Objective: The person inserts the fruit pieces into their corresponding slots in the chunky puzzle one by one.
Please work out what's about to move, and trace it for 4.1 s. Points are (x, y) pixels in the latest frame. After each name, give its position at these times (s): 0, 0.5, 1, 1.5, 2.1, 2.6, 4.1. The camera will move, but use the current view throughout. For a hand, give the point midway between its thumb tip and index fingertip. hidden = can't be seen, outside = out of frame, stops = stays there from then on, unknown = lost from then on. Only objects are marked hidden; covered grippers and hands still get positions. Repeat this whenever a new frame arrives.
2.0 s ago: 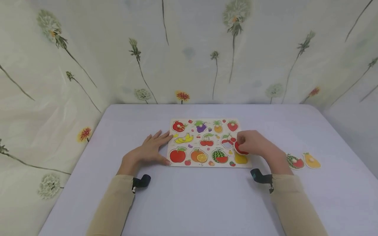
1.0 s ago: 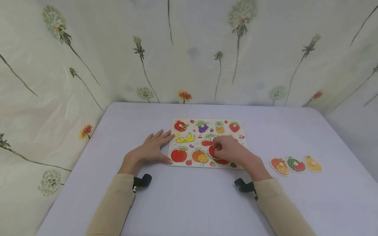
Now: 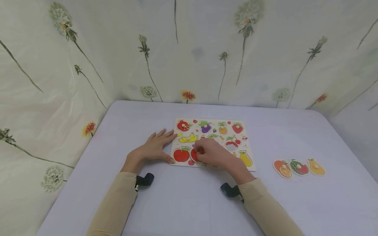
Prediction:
red apple puzzle piece: (196, 155) (191, 155) (186, 155) (180, 155) stops
right hand: (202, 154) (196, 154) (191, 153) (186, 152) (185, 153) (191, 151) (236, 144)

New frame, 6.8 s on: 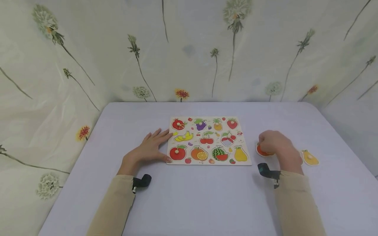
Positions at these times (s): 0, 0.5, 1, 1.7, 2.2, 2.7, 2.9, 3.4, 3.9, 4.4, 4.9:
orange fruit puzzle piece: (264, 150) (254, 145) (241, 145) (222, 149) (210, 152) (201, 154) stops
right hand: (264, 147) (257, 144) (246, 144) (227, 149) (215, 151) (207, 153) (205, 153) (202, 153) (201, 152) (201, 153) (204, 150)

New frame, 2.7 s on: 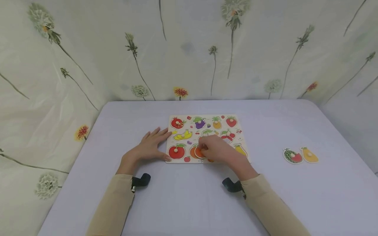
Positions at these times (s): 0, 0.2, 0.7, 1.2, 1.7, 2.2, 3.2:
right hand: (207, 151) (205, 151) (201, 151) (200, 150) (200, 151) (203, 148) (241, 136)

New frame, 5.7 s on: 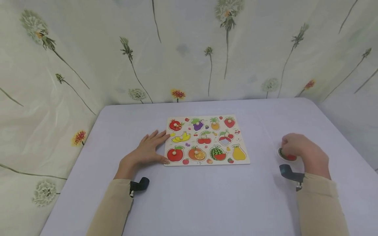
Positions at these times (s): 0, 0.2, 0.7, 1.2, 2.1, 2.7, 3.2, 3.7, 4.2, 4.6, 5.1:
watermelon puzzle piece: hidden (285, 153) (275, 151) (263, 147) (241, 147) (228, 149) (219, 153) stops

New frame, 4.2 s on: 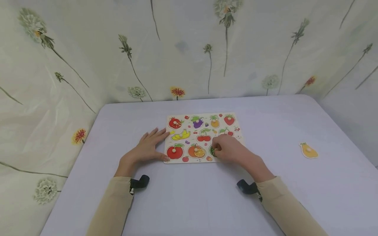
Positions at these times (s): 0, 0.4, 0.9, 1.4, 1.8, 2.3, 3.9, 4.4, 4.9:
yellow pear puzzle piece: (309, 151) (309, 151) (309, 151) (309, 151) (309, 151) hidden hidden hidden (294, 149)
right hand: (219, 151) (219, 151) (225, 144) (245, 136) (257, 136) (273, 136) unknown

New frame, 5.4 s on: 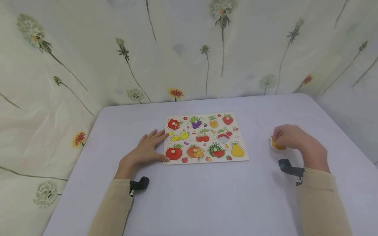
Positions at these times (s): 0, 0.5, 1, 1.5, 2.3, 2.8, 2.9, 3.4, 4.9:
yellow pear puzzle piece: (278, 145) (265, 144) (252, 148) (249, 148) (241, 150) (238, 150) stops
right hand: (280, 142) (268, 143) (254, 146) (251, 146) (244, 147) (241, 148) stops

